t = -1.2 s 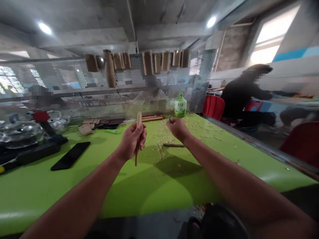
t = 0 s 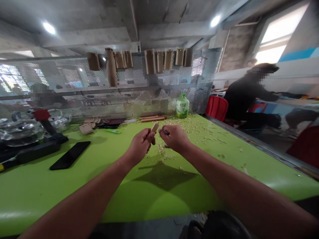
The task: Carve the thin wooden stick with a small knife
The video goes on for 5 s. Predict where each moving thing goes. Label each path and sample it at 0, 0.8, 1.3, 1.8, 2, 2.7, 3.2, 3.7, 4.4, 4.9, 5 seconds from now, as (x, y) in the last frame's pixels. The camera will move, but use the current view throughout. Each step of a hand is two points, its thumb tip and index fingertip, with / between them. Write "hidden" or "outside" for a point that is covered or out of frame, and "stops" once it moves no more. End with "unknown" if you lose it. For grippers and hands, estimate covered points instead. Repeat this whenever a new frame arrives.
thin wooden stick: (150, 137) (152, 135) (152, 135) (152, 135) (152, 135) (152, 134) (154, 132) (135, 126) (141, 138) (148, 136) (149, 135)
left hand: (155, 133)/(154, 139) (157, 135)/(154, 142) (157, 135)/(154, 142) (157, 135)/(154, 142) (157, 135)/(155, 141) (155, 134)/(151, 141) (156, 132)/(152, 140) (131, 113)/(135, 120) (142, 124)/(147, 129) (152, 132)/(154, 133) (153, 132)/(154, 136)
right hand: (161, 132)/(166, 138) (161, 133)/(163, 139) (161, 132)/(162, 137) (161, 132)/(161, 137) (161, 131)/(162, 137) (162, 131)/(162, 135) (164, 131)/(164, 133) (173, 128)/(174, 130) (166, 128)/(167, 133) (161, 130)/(164, 136) (159, 131)/(162, 137)

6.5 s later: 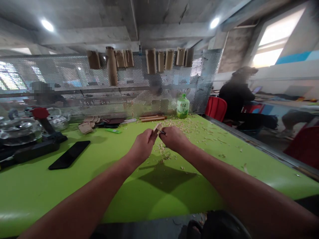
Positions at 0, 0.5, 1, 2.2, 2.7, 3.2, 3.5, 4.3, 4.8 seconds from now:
thin wooden stick: (154, 133) (153, 134) (152, 134) (154, 134) (153, 132) (110, 124) (139, 134) (145, 141) (145, 140)
small knife with orange handle: (162, 133) (162, 133) (163, 132) (162, 133) (162, 131) (169, 127) (173, 124) (172, 128) (174, 132)
left hand: (158, 133)/(153, 141) (156, 134)/(152, 141) (155, 133)/(151, 140) (156, 134)/(152, 141) (155, 132)/(152, 140) (109, 107)/(115, 114) (142, 121)/(145, 126) (151, 130)/(153, 127) (148, 127)/(153, 124)

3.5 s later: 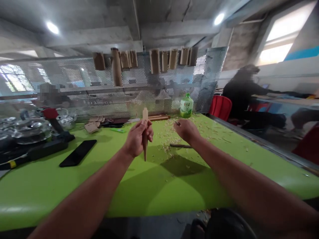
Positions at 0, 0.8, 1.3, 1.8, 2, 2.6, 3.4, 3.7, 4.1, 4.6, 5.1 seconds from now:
thin wooden stick: (145, 133) (151, 140) (151, 139) (149, 142) (149, 141) (154, 132) stops
small knife with orange handle: (178, 124) (177, 128) (179, 131) (176, 134) (173, 133) (166, 135) stops
left hand: (148, 121)/(151, 125) (157, 130)/(158, 126) (154, 127)/(159, 124) (157, 131)/(158, 129) (158, 131)/(159, 129) (161, 132)/(161, 130) (161, 134)/(161, 126) (163, 136)/(161, 127) (162, 134)/(161, 127) (162, 133)/(161, 129) (162, 133)/(159, 133)
right hand: (174, 124)/(175, 129) (169, 128)/(176, 133) (171, 127)/(174, 130) (168, 126)/(173, 131) (167, 128)/(169, 134) (162, 135)/(166, 138) (161, 137)/(166, 142) (160, 139)/(166, 142) (161, 142)/(165, 142) (161, 141)/(168, 142) (162, 139)/(166, 141)

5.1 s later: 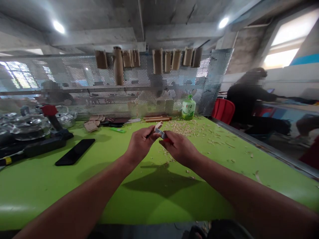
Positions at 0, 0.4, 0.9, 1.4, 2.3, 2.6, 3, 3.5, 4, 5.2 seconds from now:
thin wooden stick: (153, 133) (153, 132) (153, 132) (153, 132) (152, 135) (154, 135) (154, 135) (155, 135) stops
small knife with orange handle: (165, 137) (166, 137) (166, 136) (167, 138) (169, 131) (169, 131) (169, 131) (168, 132) (168, 133) (170, 137)
left hand: (161, 134)/(159, 134) (161, 133)/(159, 133) (161, 133)/(159, 132) (161, 133)/(160, 133) (158, 135)/(160, 129) (160, 136)/(161, 137) (160, 137)/(161, 138) (160, 137)/(155, 145) (159, 138)/(154, 146) (159, 141)/(157, 147)
right hand: (162, 141)/(166, 143) (162, 140)/(164, 141) (163, 140)/(164, 140) (160, 141)/(166, 143) (167, 131)/(169, 138) (168, 130)/(172, 138) (167, 131)/(171, 139) (166, 131)/(171, 139) (166, 133)/(170, 139) (163, 133)/(170, 143)

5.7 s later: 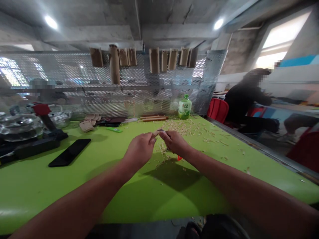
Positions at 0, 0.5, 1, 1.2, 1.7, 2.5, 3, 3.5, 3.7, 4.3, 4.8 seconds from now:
thin wooden stick: (154, 136) (144, 149) (151, 136) (153, 137) (154, 137) (154, 136) (144, 145) (151, 140) (149, 143) (151, 136) (153, 150)
small knife with orange handle: (166, 136) (169, 135) (171, 131) (169, 131) (168, 132) (167, 134) (168, 134) (168, 131) (169, 130) (178, 132) (186, 147)
left hand: (154, 140)/(153, 144) (155, 136)/(156, 143) (157, 136)/(158, 139) (158, 137)/(158, 141) (159, 138)/(157, 145) (159, 139)/(155, 146) (152, 133)/(154, 134) (158, 136)/(159, 138) (158, 137)/(160, 140) (153, 141)/(152, 145) (153, 154)/(153, 155)
right hand: (158, 132)/(165, 143) (160, 133)/(168, 140) (164, 129)/(170, 137) (163, 130)/(170, 137) (162, 131)/(168, 139) (159, 131)/(167, 141) (161, 133)/(169, 140) (164, 129)/(169, 137) (164, 130)/(170, 137) (178, 134)/(176, 134) (176, 151)/(171, 150)

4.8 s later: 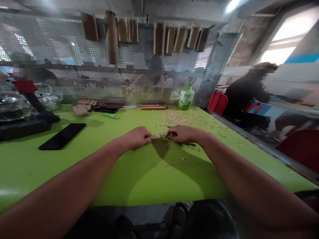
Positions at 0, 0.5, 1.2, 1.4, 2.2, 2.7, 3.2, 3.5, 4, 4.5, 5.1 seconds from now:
thin wooden stick: (152, 137) (155, 144) stops
dark metal carving chisel: (179, 141) (167, 133) (160, 136) (159, 137) (159, 139) (160, 140) (158, 142) (162, 140) (163, 141) (157, 152) (159, 147)
left hand: (151, 142)/(151, 143) (158, 147)/(156, 148) (158, 147)/(154, 148) (157, 147)/(154, 148) (158, 147)/(154, 148) (159, 146)/(154, 147) (157, 146)/(153, 148) (158, 147)/(153, 148) (157, 147)/(154, 147) (155, 146)/(153, 147) (158, 147)/(153, 148)
right hand: (174, 140)/(169, 139) (173, 112)/(174, 117) (172, 108)/(173, 122) (169, 110)/(172, 123) (167, 114)/(174, 123) (167, 114)/(174, 124) (164, 116)/(171, 126) (170, 112)/(173, 124) (169, 114)/(173, 126) (158, 127)/(167, 135) (160, 122)/(169, 130)

